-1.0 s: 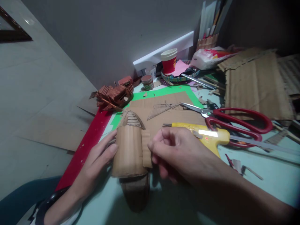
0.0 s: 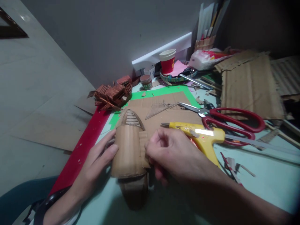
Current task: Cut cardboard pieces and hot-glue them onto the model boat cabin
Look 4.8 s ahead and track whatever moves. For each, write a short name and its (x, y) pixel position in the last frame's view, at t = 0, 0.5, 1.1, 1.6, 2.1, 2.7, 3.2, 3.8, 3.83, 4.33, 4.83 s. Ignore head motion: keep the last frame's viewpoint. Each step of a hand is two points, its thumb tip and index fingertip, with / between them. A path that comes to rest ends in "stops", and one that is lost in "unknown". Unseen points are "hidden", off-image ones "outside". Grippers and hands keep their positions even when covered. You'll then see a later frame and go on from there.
cardboard model boat: (130, 158) (130, 158) (130, 159) (130, 159) (129, 160) (128, 160) (128, 158) (128, 160) (128, 159) (129, 160) (130, 176)
small cardboard strip: (144, 149) (144, 150) (143, 151) (142, 151) (143, 152) (143, 151) (142, 150) (140, 151) (140, 150) (140, 149) (144, 170)
small cardboard strip: hidden hidden (108, 147) (109, 147) (109, 147) (107, 146) (100, 152) (105, 157) (105, 156) (105, 158) (105, 163)
left hand: (114, 142)/(119, 130) (117, 142)/(121, 128) (116, 142)/(122, 125) (115, 143)/(121, 127) (117, 144)/(123, 128) (116, 142)/(121, 125) (109, 165)/(115, 125) (126, 170)/(117, 125) (126, 171)/(117, 126) (126, 172)/(117, 126) (121, 196)/(123, 132)
right hand: (148, 152)/(151, 155) (147, 152)/(149, 153) (141, 145)/(150, 159) (137, 145)/(150, 158) (139, 147)/(151, 160) (141, 147)/(151, 162) (143, 156)/(153, 177) (140, 156)/(147, 184) (140, 156)/(147, 184) (140, 157)/(145, 180) (143, 143)/(156, 172)

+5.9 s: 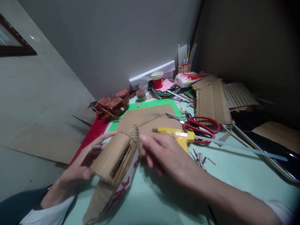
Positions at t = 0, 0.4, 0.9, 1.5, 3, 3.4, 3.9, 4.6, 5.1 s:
cardboard model boat: (114, 170) (123, 167) (124, 167) (123, 160) (125, 170) (127, 170) (127, 160) (116, 162) (116, 162)
small cardboard strip: (120, 157) (133, 159) (134, 160) (128, 170) (105, 165) (108, 164) (110, 151) (104, 156) (97, 162)
small cardboard strip: (96, 151) (103, 155) (106, 156) (98, 154) (94, 172) (97, 170) (99, 154) (104, 187) (134, 220)
left hand: (91, 171)/(115, 135) (108, 179)/(117, 135) (114, 181)/(120, 136) (110, 173)/(116, 135) (109, 172)/(106, 142) (113, 173)/(111, 139) (113, 157)/(112, 134) (90, 159)/(124, 149) (143, 208)/(149, 216)
right hand: (141, 135)/(146, 159) (132, 156)/(140, 175) (134, 161)/(139, 173) (147, 123)/(159, 142) (138, 170)/(133, 154) (140, 169)/(133, 151) (139, 167)/(132, 146) (112, 208)/(113, 212) (160, 191)/(155, 191)

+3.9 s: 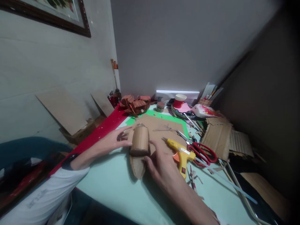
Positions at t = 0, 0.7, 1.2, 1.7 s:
cardboard model boat: (140, 149) (146, 145) stops
small cardboard strip: (123, 136) (143, 153) (158, 174) (168, 183)
left hand: (134, 142)/(134, 126) (142, 135)/(159, 139) (163, 172)/(169, 173) (163, 167)/(164, 169)
right hand: (148, 158)/(147, 142) (145, 165)/(142, 169) (174, 168)/(170, 168) (181, 180)/(180, 179)

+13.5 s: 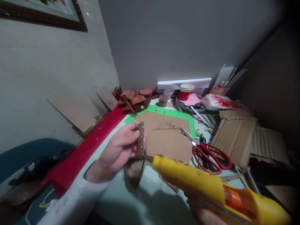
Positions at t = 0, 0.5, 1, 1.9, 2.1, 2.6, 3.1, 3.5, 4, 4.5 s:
cardboard model boat: (135, 165) (135, 165) (135, 165) (135, 165) (135, 165) (135, 165) (134, 153) (137, 153) (148, 157) (152, 160)
small cardboard strip: hidden hidden hidden (115, 149) (115, 149) (115, 149) (120, 147) (126, 144) (139, 141) (146, 142)
small cardboard strip: (141, 140) (142, 140) (133, 127) (108, 188) (133, 217) (141, 210) (177, 158) (174, 155) (178, 169) (172, 164)
left hand: (143, 130)/(142, 135) (144, 131)/(142, 137) (135, 122)/(133, 124) (107, 187)/(106, 183) (125, 223)/(121, 219) (132, 214)/(127, 207) (129, 160)/(122, 164) (134, 158)/(133, 152) (145, 158)/(139, 149) (149, 165)/(141, 153)

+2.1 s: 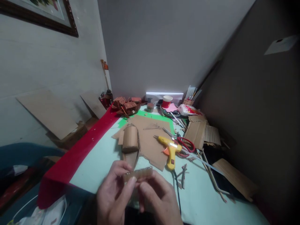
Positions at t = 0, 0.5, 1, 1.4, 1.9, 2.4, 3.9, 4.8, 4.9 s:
cardboard model boat: (131, 146) (131, 146) (131, 146) (133, 146) (142, 147) (145, 149) (146, 147) (142, 150) (142, 151)
small cardboard strip: (121, 138) (121, 138) (122, 139) (126, 137) (137, 134) (142, 134) (141, 135) (138, 138) (138, 138)
small cardboard strip: (138, 174) (142, 172) (163, 140) (161, 141) (163, 147) (160, 148) (160, 147) (157, 148) (157, 148)
left hand: (135, 176)/(130, 178) (135, 178)/(132, 175) (126, 152)/(120, 156) (131, 150)/(128, 147) (140, 148)/(134, 143) (143, 153)/(135, 146) (135, 154)/(134, 153) (132, 156)/(132, 154) (132, 156)/(131, 153)
right hand: (137, 182)/(136, 188) (143, 169)/(139, 168) (162, 139)/(166, 146) (160, 139)/(162, 145) (164, 143)/(164, 152) (159, 146)/(161, 153) (160, 144)/(163, 153) (157, 147)/(160, 155) (157, 147)/(159, 155)

